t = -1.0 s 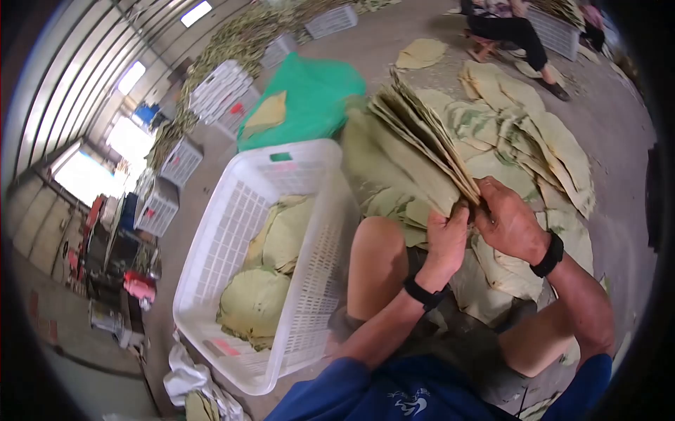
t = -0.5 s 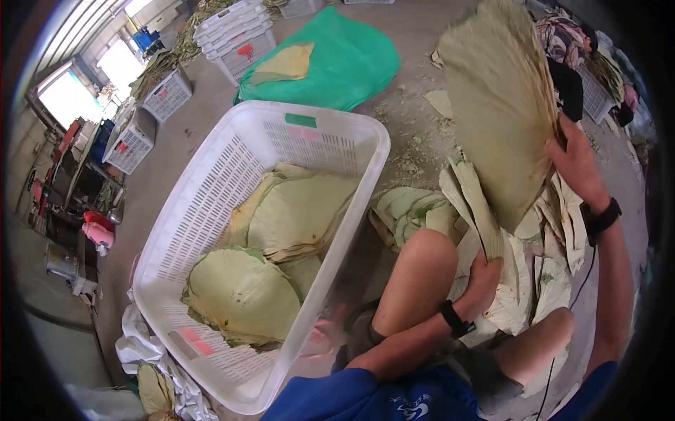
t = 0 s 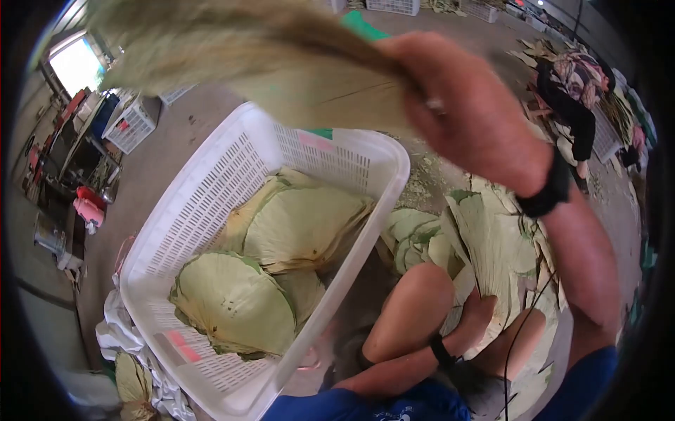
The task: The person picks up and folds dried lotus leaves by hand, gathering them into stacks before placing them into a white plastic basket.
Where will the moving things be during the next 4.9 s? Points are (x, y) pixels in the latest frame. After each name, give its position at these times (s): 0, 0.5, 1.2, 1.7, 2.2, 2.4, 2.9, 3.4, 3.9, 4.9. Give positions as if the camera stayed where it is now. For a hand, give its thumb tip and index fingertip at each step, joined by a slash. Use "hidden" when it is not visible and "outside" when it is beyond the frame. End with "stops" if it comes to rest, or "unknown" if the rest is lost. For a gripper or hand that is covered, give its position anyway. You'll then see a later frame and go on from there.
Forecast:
thick stack of dried lotus leaves: (264, 58) (251, 205) (292, 202) (292, 202) hidden hidden hidden hidden hidden hidden
thin stack of dried lotus leaves: (489, 244) (456, 274) (483, 237) (529, 236) (565, 265) (577, 252) (563, 254) (557, 279) stops
folded lotus leaf with green edge: hidden hidden hidden (534, 346) (534, 346) (534, 346) (535, 348) (552, 346) (546, 369) (550, 382)
pale fan-shaped lotus leaf: hidden hidden hidden hidden (551, 313) (551, 313) (551, 313) (551, 313) (551, 313) (553, 332)
left hand: (494, 300)/(494, 291) (482, 292)/(478, 278) (489, 289)/(492, 280) (515, 315)/(522, 307) (539, 303)/(545, 293) (549, 293)/(552, 285) (544, 283)/(549, 276) (545, 296)/(544, 294) (544, 292)/(542, 288) (547, 295)/(546, 288)
right hand: (414, 91)/(383, 54) (268, 165)/(258, 163) (345, 134)/(332, 130) (601, 256)/(601, 240) (564, 388)/(568, 381) (535, 382)/(540, 377) (518, 356)/(531, 352) (543, 357)/(545, 356) (551, 389)/(551, 388) (527, 341)/(534, 338)

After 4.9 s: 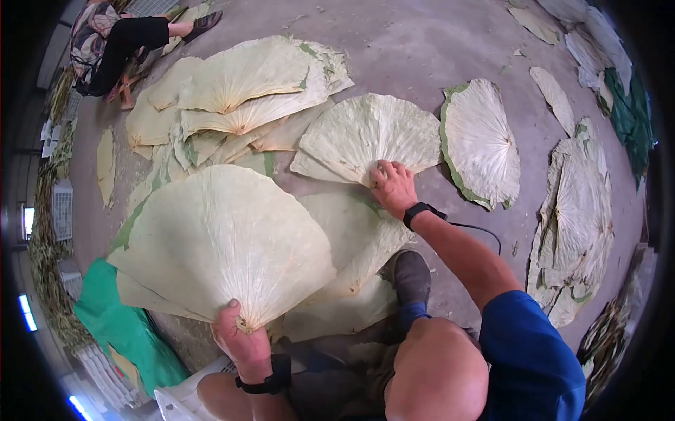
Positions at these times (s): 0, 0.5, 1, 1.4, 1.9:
thin stack of dried lotus leaves: (224, 244) (195, 246) (159, 279) (171, 276) (172, 279)
pale fan-shaped lotus leaf: (371, 135) (255, 189) (230, 221) (242, 235) (245, 239)
left hand: (232, 306)/(226, 289) (246, 303)/(240, 291) (241, 297)/(235, 280) (223, 293)/(235, 271) (245, 292)/(229, 275)
right hand: (376, 188)/(375, 171) (315, 265)/(311, 249) (280, 321)/(262, 301) (280, 320)/(261, 301) (337, 226)/(331, 203)

